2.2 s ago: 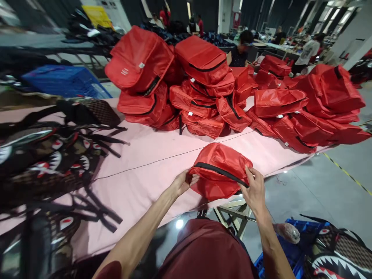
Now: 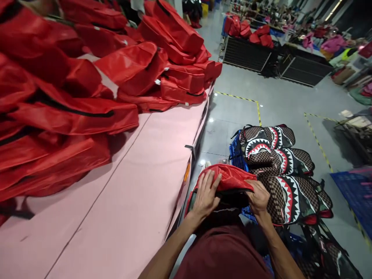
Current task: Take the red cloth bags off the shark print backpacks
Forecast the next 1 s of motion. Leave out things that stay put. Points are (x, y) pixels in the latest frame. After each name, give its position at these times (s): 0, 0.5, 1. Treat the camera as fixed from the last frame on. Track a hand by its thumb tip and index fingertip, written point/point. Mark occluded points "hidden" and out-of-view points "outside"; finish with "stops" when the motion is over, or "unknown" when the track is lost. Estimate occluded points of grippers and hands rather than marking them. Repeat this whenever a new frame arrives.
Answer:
shark print backpack with red cloth lining: (221, 190) (219, 171) (219, 173)
left hand: (214, 195)/(221, 176) (218, 151)/(218, 154) (221, 147)/(219, 158)
right hand: (244, 186)/(242, 183) (230, 148)/(231, 155) (226, 145)/(233, 152)

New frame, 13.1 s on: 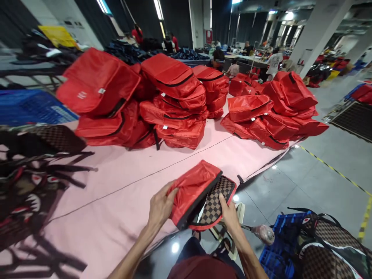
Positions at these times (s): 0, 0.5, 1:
shark print backpack with red cloth lining: (201, 198) (220, 228) (208, 277)
left hand: (175, 188)/(178, 183) (195, 200)/(202, 198) (222, 233)/(227, 215)
right hand: (223, 196)/(217, 199) (236, 230)/(250, 216) (246, 269)/(238, 254)

